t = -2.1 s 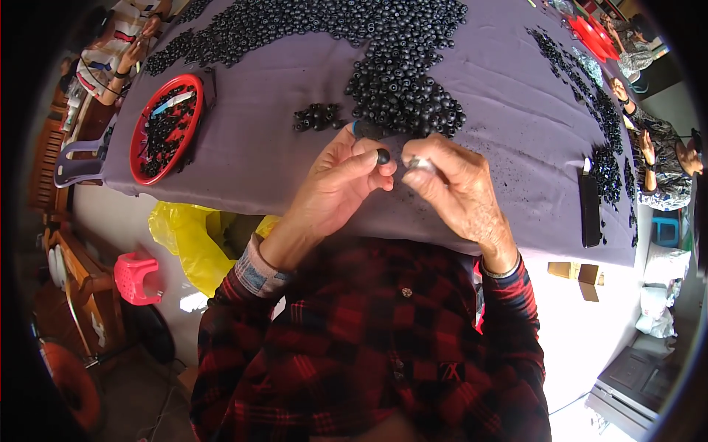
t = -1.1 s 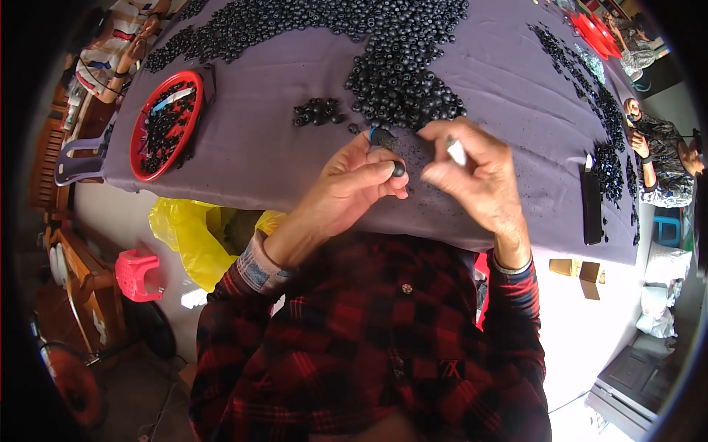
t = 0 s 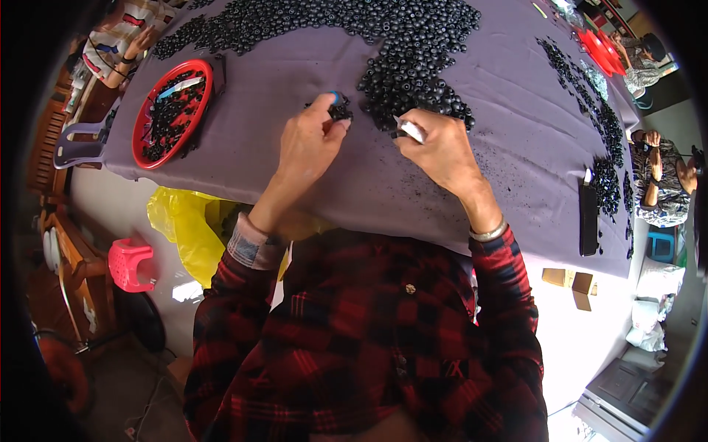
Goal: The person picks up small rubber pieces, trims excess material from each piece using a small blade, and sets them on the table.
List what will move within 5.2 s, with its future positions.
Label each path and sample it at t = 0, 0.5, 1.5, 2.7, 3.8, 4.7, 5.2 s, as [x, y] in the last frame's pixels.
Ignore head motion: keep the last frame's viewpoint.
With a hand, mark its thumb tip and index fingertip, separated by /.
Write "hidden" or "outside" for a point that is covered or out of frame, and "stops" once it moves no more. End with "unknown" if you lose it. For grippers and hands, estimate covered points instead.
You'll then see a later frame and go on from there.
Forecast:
small knife with white and blue handle: [412, 130] [446, 174] [461, 159] [452, 179] [399, 128] [447, 174] [424, 180]
black rubber piece: hidden hidden hidden hidden hidden [408, 177] [402, 163]
left hand: [347, 121]/[339, 102] [408, 177]/[413, 151] [400, 164]/[408, 138] [398, 171]/[413, 147] [370, 134]/[360, 118] [404, 168]/[410, 157] [395, 153]/[399, 143]
right hand: [407, 139]/[405, 122] [419, 179]/[412, 158] [431, 165]/[426, 158] [419, 182]/[424, 156] [399, 133]/[401, 125] [410, 182]/[417, 179] [414, 185]/[422, 175]

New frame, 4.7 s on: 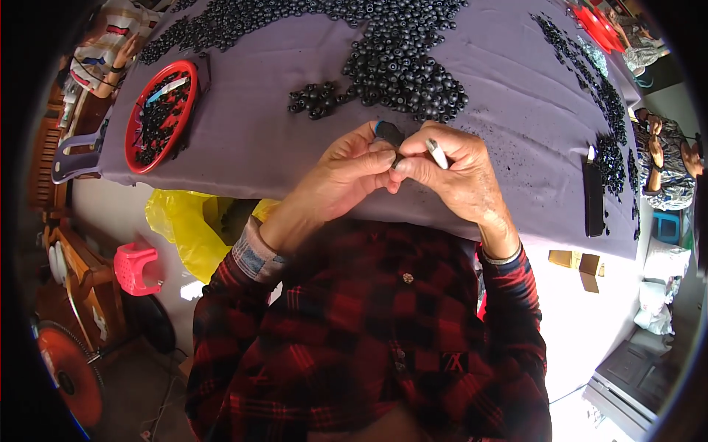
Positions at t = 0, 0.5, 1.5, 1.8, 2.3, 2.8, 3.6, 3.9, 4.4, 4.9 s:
small knife with white and blue handle: [438, 155] [415, 163] [424, 166] [422, 139] [390, 93] [409, 149] [432, 165] [434, 158] [424, 161] [410, 165]
black rubber piece: [397, 160] [390, 146] [400, 160] [384, 177] hidden hidden hidden hidden hidden hidden
black rubber piece: hidden hidden hidden hidden hidden [383, 143] [399, 161] [399, 163] [390, 149] [392, 152]
left hand: [392, 151]/[399, 139] [381, 137]/[386, 126] [390, 153]/[389, 137] [383, 161]/[378, 145] [330, 117]/[315, 110] [372, 133]/[377, 122] [389, 155]/[397, 137] [388, 158]/[400, 143] [380, 147]/[388, 132] [380, 147]/[389, 130]
right hand: [399, 165]/[406, 162] [404, 168]/[412, 157] [396, 171]/[404, 156] [399, 146]/[410, 146] [362, 92]/[356, 89] [388, 150]/[389, 133] [393, 171]/[398, 155] [394, 170]/[399, 166] [409, 167]/[416, 147] [395, 175]/[402, 154]

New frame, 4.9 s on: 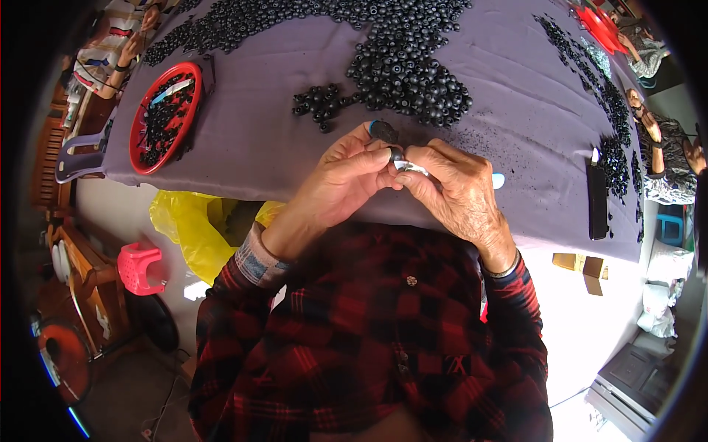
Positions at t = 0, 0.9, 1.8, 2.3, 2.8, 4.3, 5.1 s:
small knife with white and blue handle: [414, 168] [431, 178] [463, 161] [463, 167] [467, 169] [446, 168] [455, 154]
small pile of black rubber pieces: [319, 104] [319, 104] [323, 100] [227, 133] hidden hidden hidden
black rubber piece: [396, 155] [406, 178] hidden hidden hidden hidden hidden
left hand: [385, 150]/[393, 133] [395, 171]/[402, 149] [352, 112]/[342, 88] [247, 132]/[236, 121] [207, 190]/[199, 186] [405, 148]/[411, 145] [402, 155]/[411, 142]
right hand: [399, 178]/[406, 156] [402, 185]/[408, 173] [436, 161]/[450, 165] [436, 167]/[451, 171] [442, 166]/[454, 168] [412, 168]/[419, 150] [425, 151]/[432, 148]

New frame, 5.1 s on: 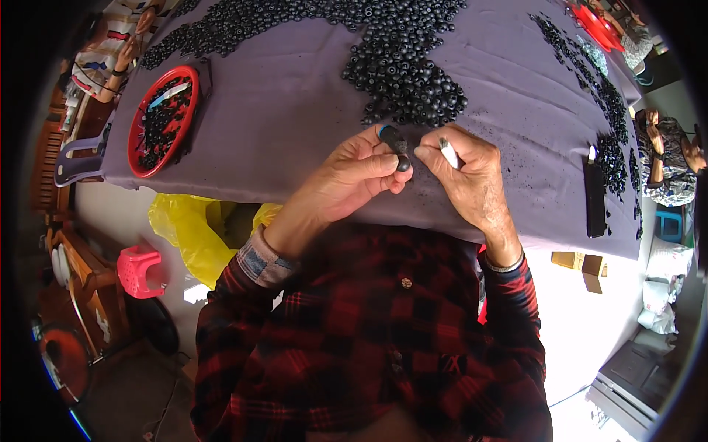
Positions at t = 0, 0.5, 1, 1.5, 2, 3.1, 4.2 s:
small knife with white and blue handle: [449, 154] [417, 171] [476, 130] [420, 146] [386, 113] [433, 138] [389, 127]
black rubber piece: [402, 164] [398, 155] [405, 168] [384, 181] hidden [330, 119] [330, 119]
left hand: [396, 156]/[405, 143] [387, 147]/[399, 131] [398, 171]/[406, 152] [376, 170]/[378, 152] [334, 120]/[323, 106] [380, 150]/[386, 131] [342, 119]/[338, 105]
right hand: [419, 151]/[426, 148] [401, 179]/[409, 159] [456, 136]/[454, 139] [398, 151]/[404, 151] [384, 118]/[383, 108] [397, 143]/[396, 146] [377, 132]/[374, 113]

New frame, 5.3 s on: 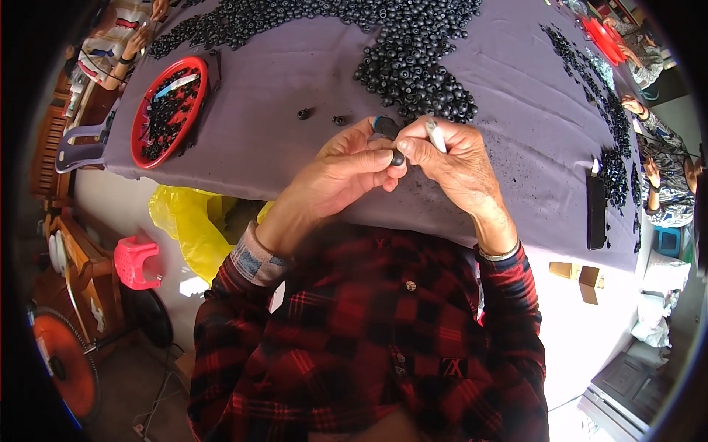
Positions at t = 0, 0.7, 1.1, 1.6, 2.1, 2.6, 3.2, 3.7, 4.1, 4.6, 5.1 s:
small knife with white and blue handle: [436, 136] [415, 168] [430, 137] [411, 182] [469, 131] [406, 129] [436, 168] [432, 157] [436, 144] [412, 173] [430, 148]
black rubber piece: [396, 158] [392, 156] [416, 191] hidden hidden hidden [301, 122] stops
black rubber piece: hidden hidden hidden hidden hidden hidden [400, 167] [403, 157] [401, 162] [392, 160] [408, 194]
left hand: [389, 152]/[398, 131] [382, 152]/[387, 129] [396, 177]/[408, 141] [384, 188]/[397, 148] [318, 145]/[316, 131] [310, 120]/[299, 107] [391, 162]/[403, 149] [392, 151]/[400, 137] [394, 155]/[399, 143] [384, 152]/[392, 133] [394, 176]/[405, 143]
right hand: [401, 145]/[398, 145] [405, 175]/[406, 161] [423, 150]/[419, 145] [388, 190]/[406, 194] [443, 136]/[451, 139] [395, 139]/[396, 123] [396, 177]/[399, 161] [395, 165]/[401, 154] [408, 151]/[403, 156] [399, 180]/[405, 166] [420, 152]/[421, 149]

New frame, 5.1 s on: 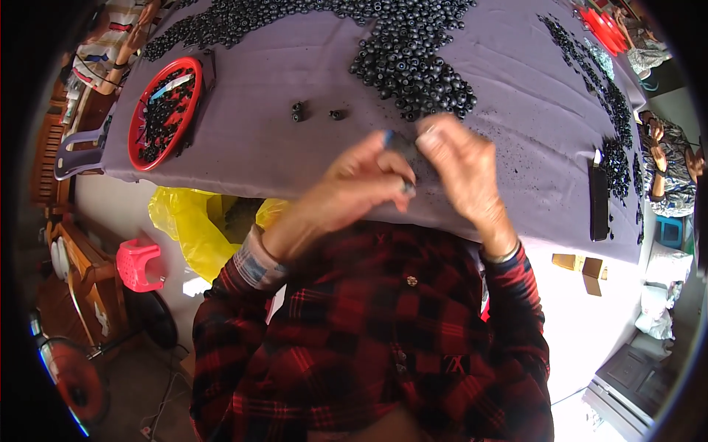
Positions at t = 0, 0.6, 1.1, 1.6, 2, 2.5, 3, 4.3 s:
small knife with white and blue handle: [428, 139] [413, 186] [417, 119] [411, 166] [424, 165] [430, 152] [410, 166] [417, 194]
black rubber piece: [407, 187] hidden hidden [329, 121] stops
black rubber piece: hidden hidden hidden hidden [396, 164] [393, 166] [382, 154] hidden
left hand: [392, 168]/[403, 134] [381, 180]/[392, 153] [334, 127]/[325, 112] [387, 162]/[384, 145] [386, 159]/[391, 142] [386, 158]/[394, 140] [374, 145]/[380, 138] [390, 191]/[400, 172]
right hand: [419, 143]/[420, 140] [384, 189]/[389, 179] [412, 124]/[420, 115] [401, 163]/[399, 149] [389, 174]/[392, 154] [396, 159]/[394, 165] [400, 174]/[403, 156] [388, 196]/[392, 195]

